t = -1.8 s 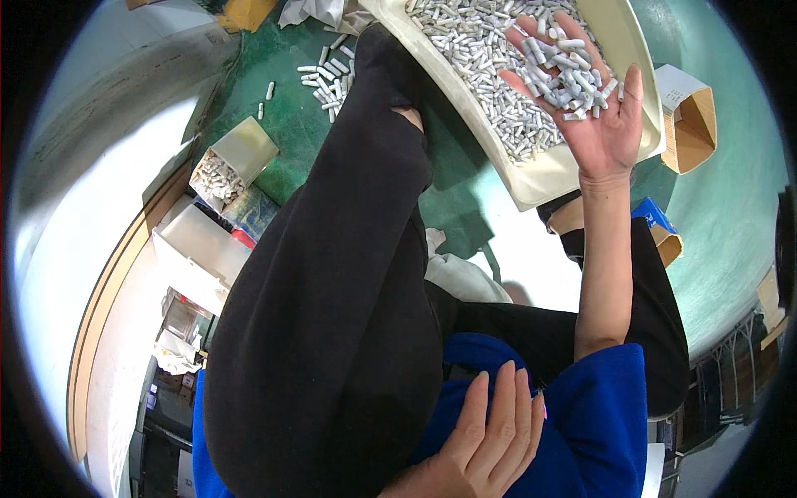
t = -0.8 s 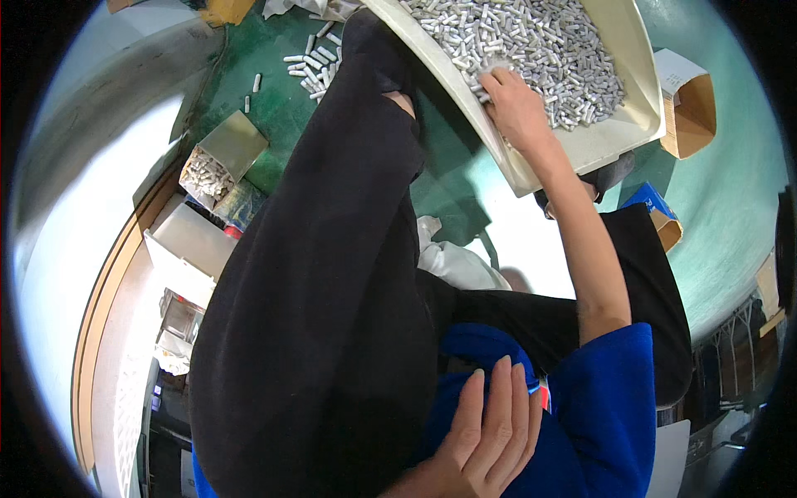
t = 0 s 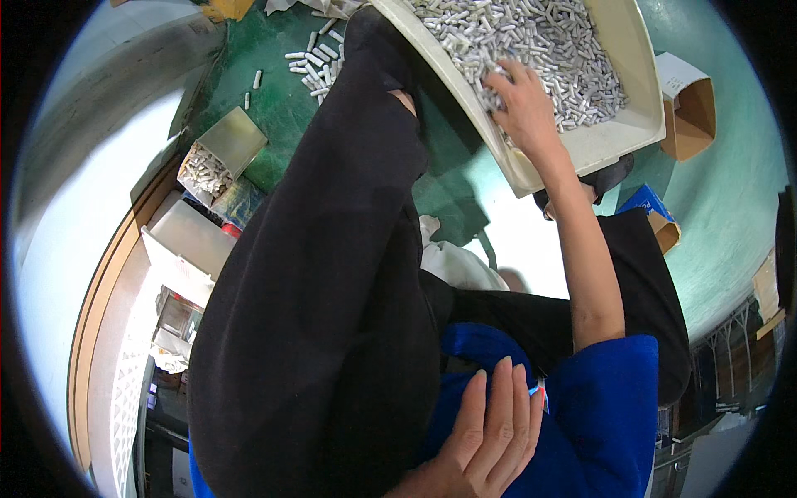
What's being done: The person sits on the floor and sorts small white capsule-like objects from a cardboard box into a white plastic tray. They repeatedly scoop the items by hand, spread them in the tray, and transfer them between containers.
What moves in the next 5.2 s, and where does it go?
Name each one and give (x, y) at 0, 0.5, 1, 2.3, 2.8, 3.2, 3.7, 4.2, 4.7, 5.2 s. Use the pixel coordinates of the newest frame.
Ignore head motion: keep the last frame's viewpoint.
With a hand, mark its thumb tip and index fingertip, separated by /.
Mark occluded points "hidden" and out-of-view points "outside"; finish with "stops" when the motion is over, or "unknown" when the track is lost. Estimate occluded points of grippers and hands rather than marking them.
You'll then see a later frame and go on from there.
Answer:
left hand: (517, 443)/(532, 396) (508, 448)/(516, 403) (510, 444)/(528, 394) (512, 436)/(526, 393) (512, 433)/(527, 392) (513, 437)/(524, 397) (511, 436)/(522, 390) (513, 432)/(518, 389) (504, 430)/(507, 389) (507, 429)/(511, 385)
right hand: (497, 104)/(491, 77) (568, 60)/(578, 61) (487, 66)/(475, 47) (591, 65)/(583, 58) (571, 48)/(569, 29) (550, 65)/(549, 52) (473, 58)/(465, 46) outside (501, 5)/outside (464, 13)/(447, 9)

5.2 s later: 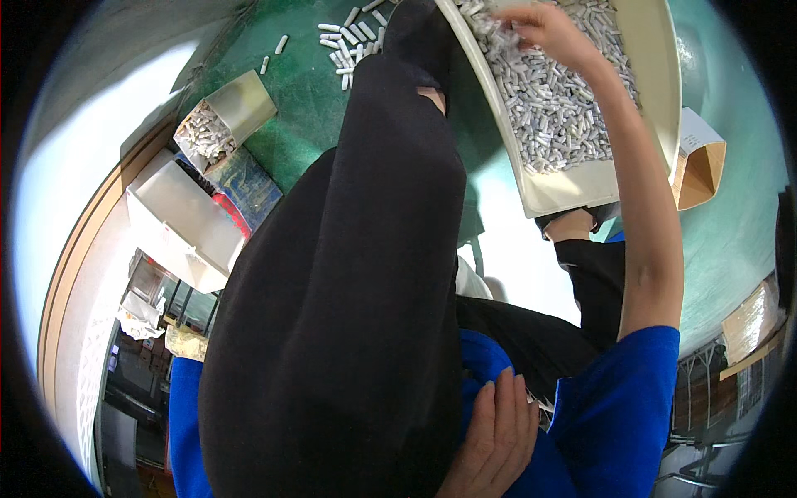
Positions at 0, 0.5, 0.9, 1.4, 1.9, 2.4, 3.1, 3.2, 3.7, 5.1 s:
left hand: (511, 441)/(519, 401) (514, 444)/(526, 406) (527, 442)/(541, 401) (519, 442)/(535, 397) (510, 447)/(526, 399) (513, 448)/(522, 404) (512, 443)/(525, 401) (513, 442)/(526, 399) (511, 441)/(525, 401) (486, 456)/(518, 416)
right hand: (514, 26)/(498, 18) (531, 136)/(510, 101) (612, 8)/outside (583, 12)/outside (556, 1)/outside (528, 32)/(523, 32) outside outside outside/(601, 2) (522, 68)/(509, 44)

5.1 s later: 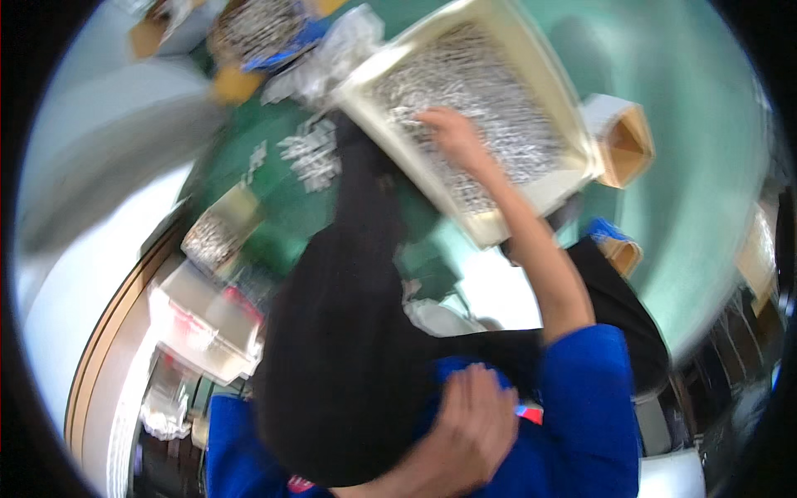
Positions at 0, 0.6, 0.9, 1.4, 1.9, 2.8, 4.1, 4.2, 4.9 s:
left hand: (481, 432)/(493, 387) (509, 435)/(512, 388) (510, 432)/(511, 385) (506, 435)/(507, 386) (508, 429)/(509, 385) (510, 422)/(512, 385) (507, 425)/(505, 382) (507, 425)/(505, 382) (513, 434)/(509, 389)
right hand: (441, 129)/(425, 114) (516, 114)/(515, 102) (499, 124)/(518, 102) (483, 69)/(488, 61) (485, 87)/(491, 80) (446, 151)/(437, 136) (505, 84)/(505, 83) (502, 83)/(504, 81) (468, 76)/(452, 75)

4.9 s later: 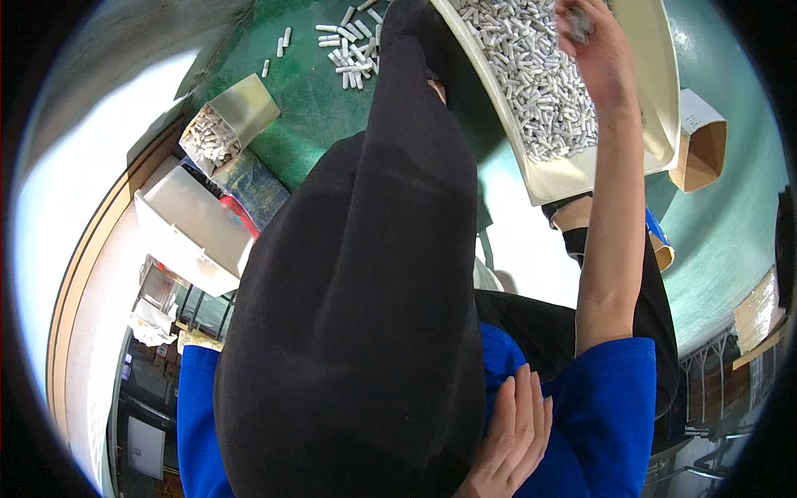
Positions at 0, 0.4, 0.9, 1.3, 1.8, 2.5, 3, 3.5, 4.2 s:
right hand: (584, 11)/(564, 2) (347, 69)/(331, 54) (591, 29)/(590, 7) (515, 10)/outside (606, 42)/(603, 18) (615, 50)/(611, 41) (557, 57)/(557, 41) (564, 72)/(553, 47) (625, 121)/(626, 103)

